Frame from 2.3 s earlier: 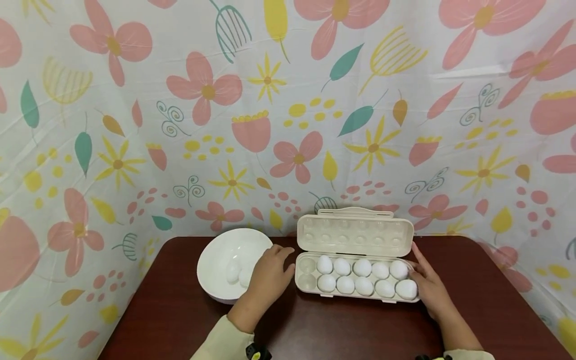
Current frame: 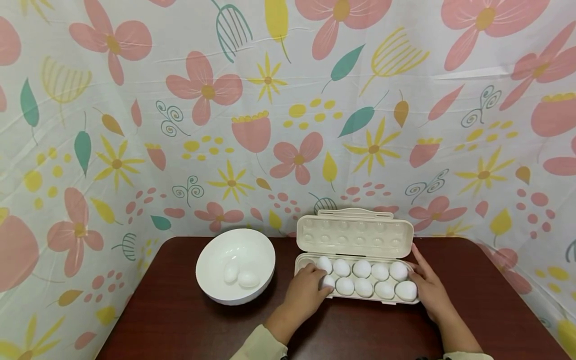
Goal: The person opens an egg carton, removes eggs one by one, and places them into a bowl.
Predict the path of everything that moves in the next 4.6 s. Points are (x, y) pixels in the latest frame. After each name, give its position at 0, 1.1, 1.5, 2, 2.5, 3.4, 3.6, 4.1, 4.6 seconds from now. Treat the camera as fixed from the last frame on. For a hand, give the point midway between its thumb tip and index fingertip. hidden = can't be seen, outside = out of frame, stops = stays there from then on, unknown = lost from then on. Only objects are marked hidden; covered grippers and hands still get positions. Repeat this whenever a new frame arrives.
white egg: (328, 282) (320, 266) (307, 257) (287, 250) (267, 251) (250, 266) (248, 267) (243, 271) (239, 275)
left hand: (339, 282) (330, 264) (320, 255) (300, 247) (280, 247) (263, 266) (262, 267) (256, 270) (252, 276)

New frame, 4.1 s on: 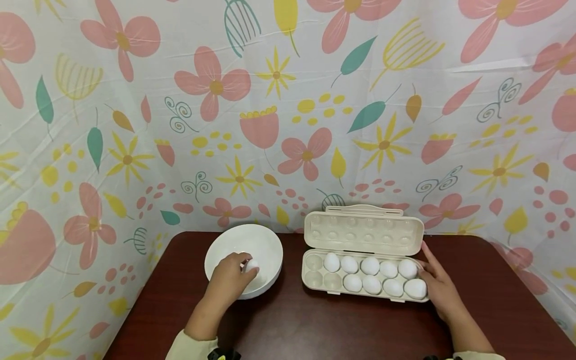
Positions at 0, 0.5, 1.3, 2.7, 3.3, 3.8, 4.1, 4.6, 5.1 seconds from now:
white egg: (251, 267) (247, 271) (247, 274) (248, 273) (247, 275) stops
left hand: (264, 266) (260, 272) (259, 275) (258, 274) (266, 255) (297, 251) (314, 254) (329, 258) (337, 259)

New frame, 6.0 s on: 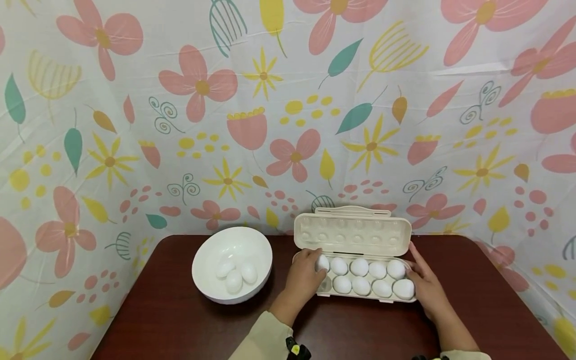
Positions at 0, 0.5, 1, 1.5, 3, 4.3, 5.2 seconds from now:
white egg: (322, 263) (322, 263) (322, 264) (322, 264) (275, 234) (249, 242) (244, 250)
left hand: (332, 260) (331, 263) (330, 263) (332, 262) (287, 233) (262, 239) (254, 250)

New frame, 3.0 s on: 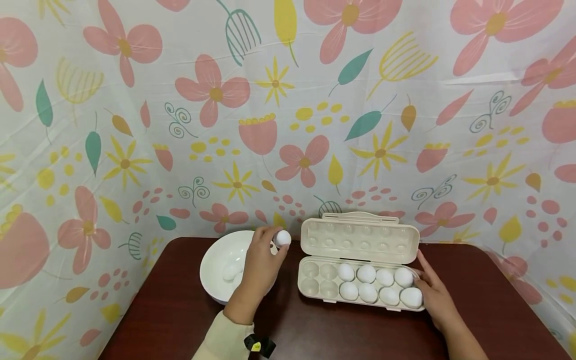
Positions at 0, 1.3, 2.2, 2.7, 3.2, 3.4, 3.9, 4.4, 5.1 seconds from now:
white egg: (283, 238) (257, 245) (251, 253) stops
left hand: (295, 237) (270, 242) (261, 253) stops

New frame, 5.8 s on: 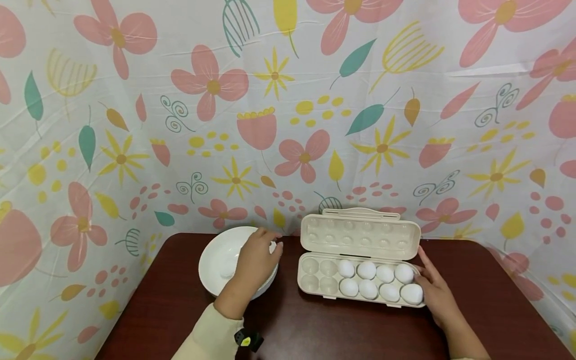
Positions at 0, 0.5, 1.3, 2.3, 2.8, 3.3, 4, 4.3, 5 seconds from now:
white egg: (348, 287) (348, 287) (348, 287) (351, 287) (351, 286) (351, 286) (347, 275) (342, 268) (314, 247)
left hand: (291, 241) (325, 259) (354, 277) (363, 286) (363, 286) (364, 284) (360, 273) (354, 266) (326, 246)

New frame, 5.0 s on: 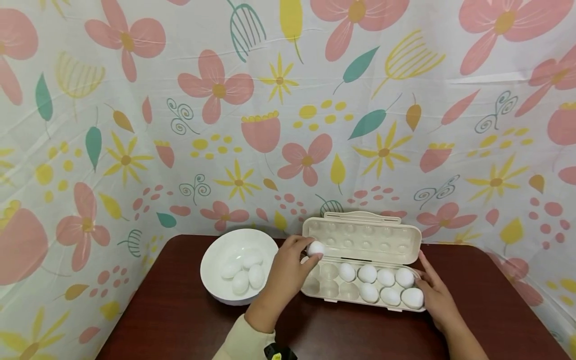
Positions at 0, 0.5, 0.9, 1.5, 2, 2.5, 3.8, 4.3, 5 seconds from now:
white egg: (315, 249) (294, 240) (278, 241) (258, 256) (251, 269) (248, 277) (252, 283) stops
left hand: (328, 248) (306, 239) (290, 238) (271, 253) (264, 268) (261, 276) (263, 286) stops

